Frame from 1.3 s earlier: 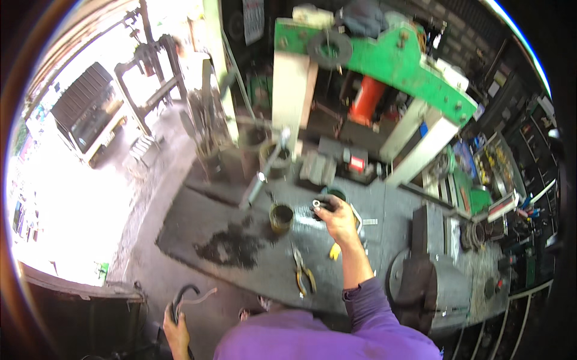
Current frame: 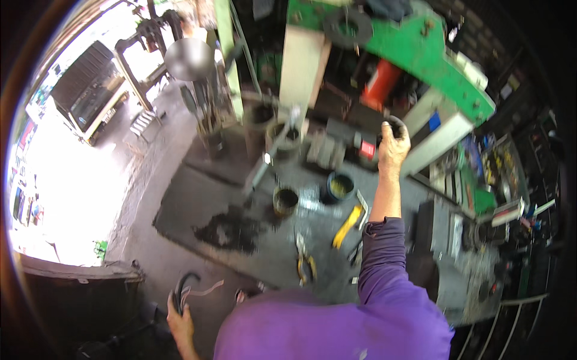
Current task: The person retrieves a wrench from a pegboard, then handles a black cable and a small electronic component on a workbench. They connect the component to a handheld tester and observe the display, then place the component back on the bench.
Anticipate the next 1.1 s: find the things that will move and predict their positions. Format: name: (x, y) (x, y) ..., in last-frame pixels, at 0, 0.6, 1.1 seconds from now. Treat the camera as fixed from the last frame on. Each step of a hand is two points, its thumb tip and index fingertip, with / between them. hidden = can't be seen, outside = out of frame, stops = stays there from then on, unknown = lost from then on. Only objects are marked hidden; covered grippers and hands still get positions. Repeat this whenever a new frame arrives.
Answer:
black hose with thin pinkish wire: (184, 280) (203, 283) (214, 282)
small black part with metal fitting: (394, 125) (365, 225) hidden
left hand: (186, 307)/(171, 293) (192, 305)/(197, 302) (202, 304)/(208, 300)
right hand: (384, 123)/(388, 118) (363, 226)/(369, 227) (354, 223)/(365, 220)

